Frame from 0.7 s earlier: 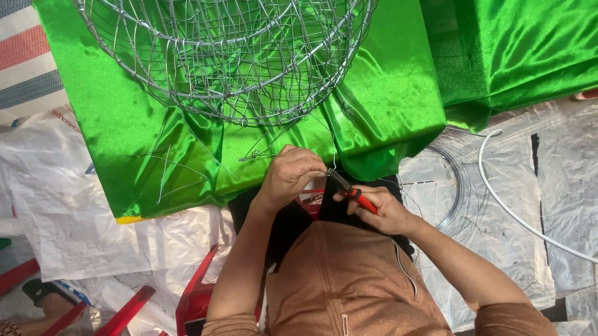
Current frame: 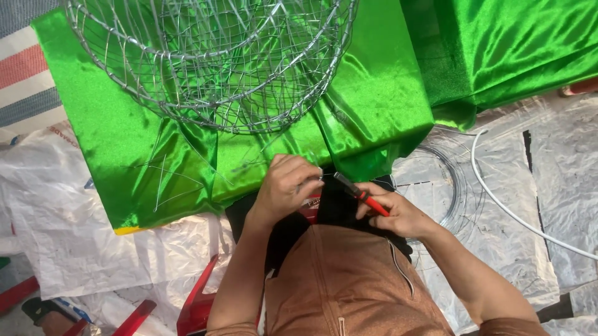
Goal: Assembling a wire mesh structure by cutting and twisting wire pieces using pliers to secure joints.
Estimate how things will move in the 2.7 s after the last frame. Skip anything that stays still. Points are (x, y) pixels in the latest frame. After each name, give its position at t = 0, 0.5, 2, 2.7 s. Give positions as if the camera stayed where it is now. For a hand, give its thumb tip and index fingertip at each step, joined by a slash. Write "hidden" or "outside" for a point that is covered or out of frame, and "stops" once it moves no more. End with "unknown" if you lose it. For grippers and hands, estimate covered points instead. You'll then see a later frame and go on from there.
red-handled pliers: (361, 194) (358, 188) (302, 202) (300, 203)
bent piece of thin wire: (294, 140) (282, 144) (257, 160) (258, 160)
left hand: (325, 184)/(324, 175) (318, 184)/(312, 179) (281, 210)/(281, 205) (284, 209)/(282, 206)
right hand: (370, 222)/(358, 216) (371, 213)/(359, 202) (303, 216)/(290, 216) (299, 216)/(289, 221)

